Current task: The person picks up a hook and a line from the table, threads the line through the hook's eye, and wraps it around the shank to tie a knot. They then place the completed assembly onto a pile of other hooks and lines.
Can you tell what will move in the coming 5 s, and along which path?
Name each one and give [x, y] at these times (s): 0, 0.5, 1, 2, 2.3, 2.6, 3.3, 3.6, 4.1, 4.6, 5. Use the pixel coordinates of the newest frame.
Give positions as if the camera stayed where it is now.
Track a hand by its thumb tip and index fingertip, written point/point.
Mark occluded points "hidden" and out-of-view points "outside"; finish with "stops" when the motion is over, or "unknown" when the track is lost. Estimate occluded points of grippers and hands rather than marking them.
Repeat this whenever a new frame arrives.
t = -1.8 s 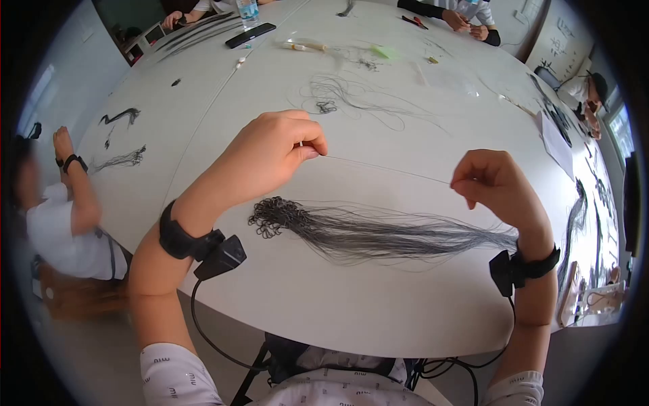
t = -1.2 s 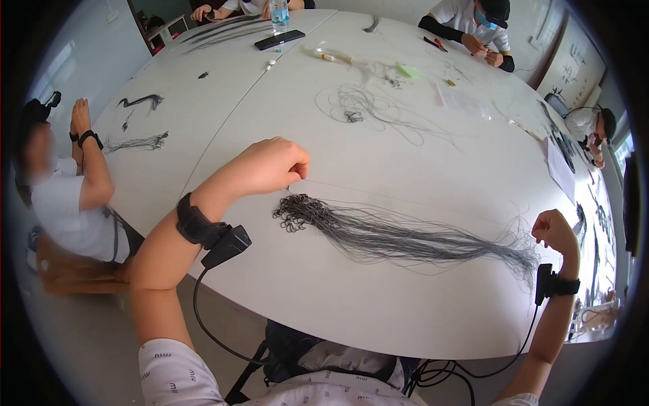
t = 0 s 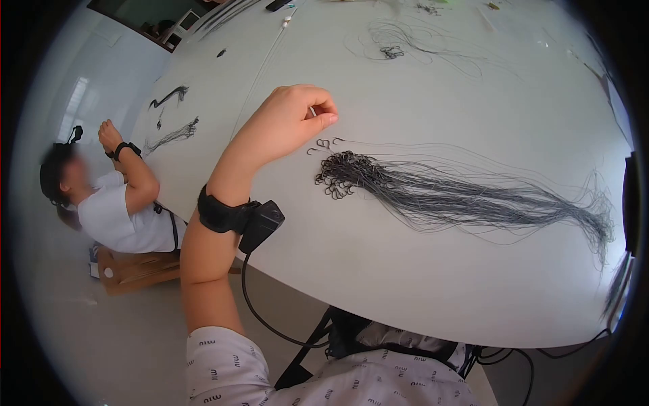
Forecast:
left hand: [334, 119]/[328, 118] [343, 110]/[336, 109] [348, 94]/[345, 91] [390, 35]/[389, 33] [388, 52]/[389, 50] [382, 42]/[388, 44] [386, 55]/[382, 51] [385, 51]/[381, 47] [376, 32]/[375, 31] [365, 35]/[364, 33] [365, 33]/[365, 32]

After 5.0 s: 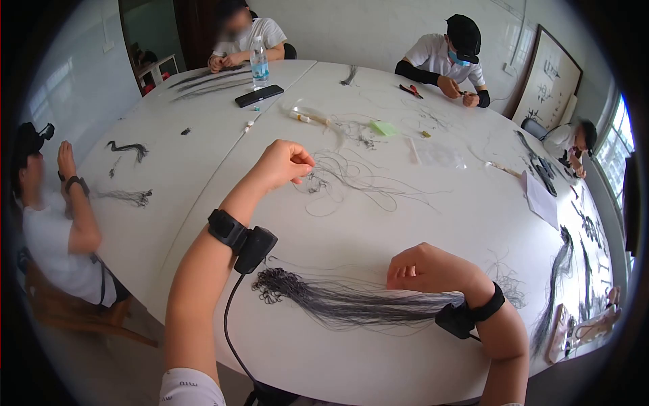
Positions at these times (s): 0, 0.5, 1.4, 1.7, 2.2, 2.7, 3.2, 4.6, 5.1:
fishing hook with thin line: hidden hidden hidden hidden hidden hidden [342, 190] [530, 159] [503, 189]
left hand: [309, 168]/[310, 166] [328, 180]/[327, 174] [335, 191]/[337, 180] [334, 188]/[334, 184] unknown
right hand: [389, 284]/[395, 282] [351, 207]/[351, 207] [341, 186]/[343, 188] [345, 188]/[347, 192] [346, 188]/[346, 183] [344, 183]/[345, 185] [344, 191]/[346, 192] [544, 164]/[539, 161] [515, 184]/[512, 185]

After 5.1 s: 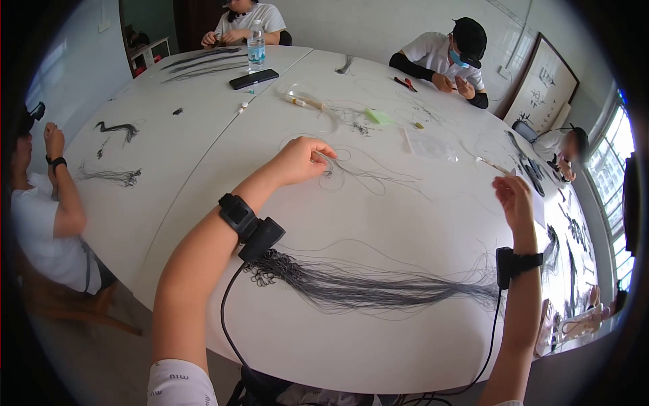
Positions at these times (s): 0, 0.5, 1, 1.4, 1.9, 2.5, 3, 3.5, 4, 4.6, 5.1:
loose tangle of hooks and lines: [350, 167] [337, 163] stops
fishing hook with thin line: [496, 183] [373, 252] [388, 262] [381, 206] [385, 212] [384, 212] [385, 214] [383, 215] [382, 216] stops
left hand: [323, 165]/[328, 160] [341, 235]/[347, 227] [349, 261]/[352, 248] [368, 215]/[367, 200] [379, 215]/[380, 210] [382, 213]/[379, 212] [387, 218]/[384, 210] [382, 216]/[380, 216] [379, 216]/[373, 219] [377, 216]/[373, 220] [379, 221]/[374, 224]
right hand: [508, 178]/[504, 179] [392, 256]/[390, 255] [395, 259]/[394, 261] [390, 208]/[386, 214] [393, 209]/[388, 219] [388, 216]/[384, 209] [389, 215]/[385, 219] [388, 216]/[384, 219] [389, 217]/[387, 222] [389, 219]/[388, 221] [383, 222]/[383, 222]

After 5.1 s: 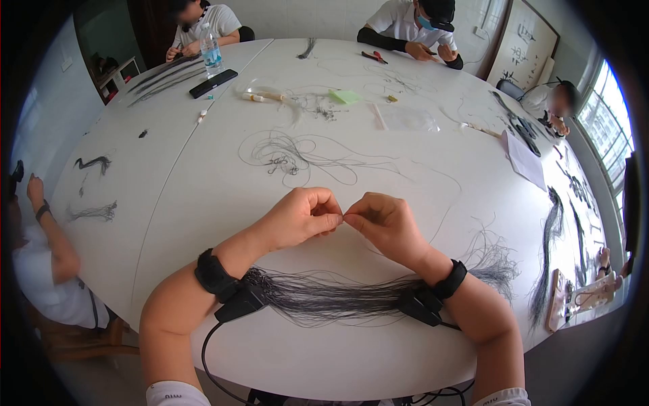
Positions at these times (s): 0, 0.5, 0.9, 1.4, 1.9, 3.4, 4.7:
fishing hook with thin line: [343, 216] [341, 216] [342, 219] [340, 219] [339, 220] [338, 220] [230, 243]
left hand: [342, 219]/[339, 222] [336, 217]/[332, 221] [338, 220]/[335, 226] [336, 219]/[332, 225] [337, 219]/[337, 222] [318, 223]/[314, 220] [225, 242]/[219, 239]
right hand: [349, 218]/[350, 218] [354, 212]/[353, 216] [369, 195]/[366, 213] [362, 200]/[366, 217] [348, 220]/[346, 223] [359, 217]/[354, 224] [501, 168]/[497, 173]

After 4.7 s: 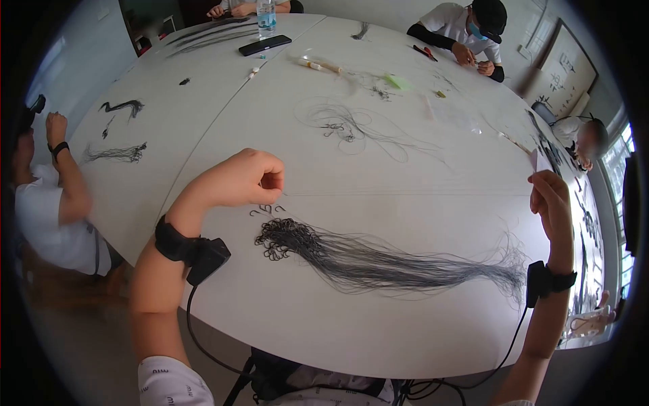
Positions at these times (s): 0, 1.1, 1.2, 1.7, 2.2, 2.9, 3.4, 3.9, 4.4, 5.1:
large bundle of black hooks and lines: [377, 266] [377, 266] [377, 266] [377, 266] [377, 266] [377, 266] [377, 266] [377, 266] [377, 266] [388, 254]
fishing hook with thin line: [285, 195] [286, 197] [287, 197] [312, 200] [337, 229] [341, 225] [338, 223] [304, 206] [306, 211] hidden
left hand: [276, 193]/[270, 190] [280, 198]/[276, 195] [280, 197]/[276, 196] [299, 204]/[293, 203] [322, 230]/[320, 232] [332, 223]/[328, 222] [332, 218]/[325, 232] [297, 205]/[292, 202] [309, 241]/[317, 207] [301, 241]/[313, 224]
right hand: [537, 176]/[533, 181] [474, 239]/[478, 226] [465, 240]/[469, 224] [400, 245]/[394, 231] [347, 229]/[343, 231] [352, 226]/[350, 231] [354, 221]/[351, 229] [434, 234]/[431, 236] [456, 292]/[459, 233] [481, 267]/[479, 263]

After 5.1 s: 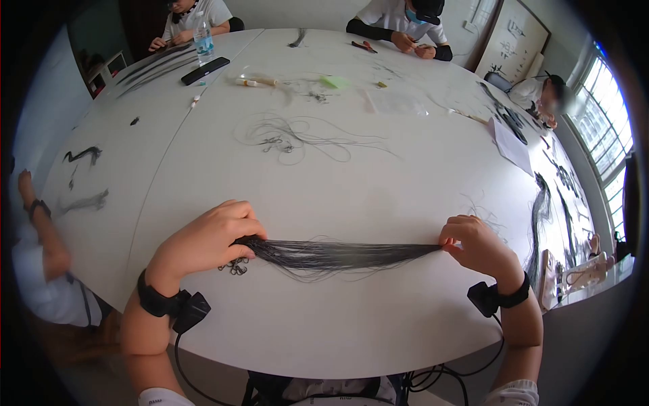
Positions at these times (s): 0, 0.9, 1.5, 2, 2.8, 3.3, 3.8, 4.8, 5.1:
loose tangle of hooks and lines: [296, 139] [296, 139] [296, 139] [296, 139] [296, 139] [296, 139] [297, 141] [311, 145] [311, 145]
fishing hook with thin line: hidden hidden hidden hidden hidden [277, 127] [275, 123] [341, 181] [410, 117]
left hand: [253, 258]/[261, 240] [270, 157]/[269, 152] [286, 146]/[286, 144] [281, 155]/[282, 151] [276, 147]/[278, 145] [274, 133]/[272, 129] [273, 121]/[271, 123] [309, 106]/[313, 112] [266, 119]/[268, 124]
right hand: [448, 248]/[444, 244] [344, 238]/[351, 231] [342, 238]/[354, 232] [341, 235]/[351, 229] [341, 234]/[349, 229] [341, 235]/[352, 230] [342, 234]/[350, 229] [349, 185]/[341, 192] [421, 117]/[411, 136]

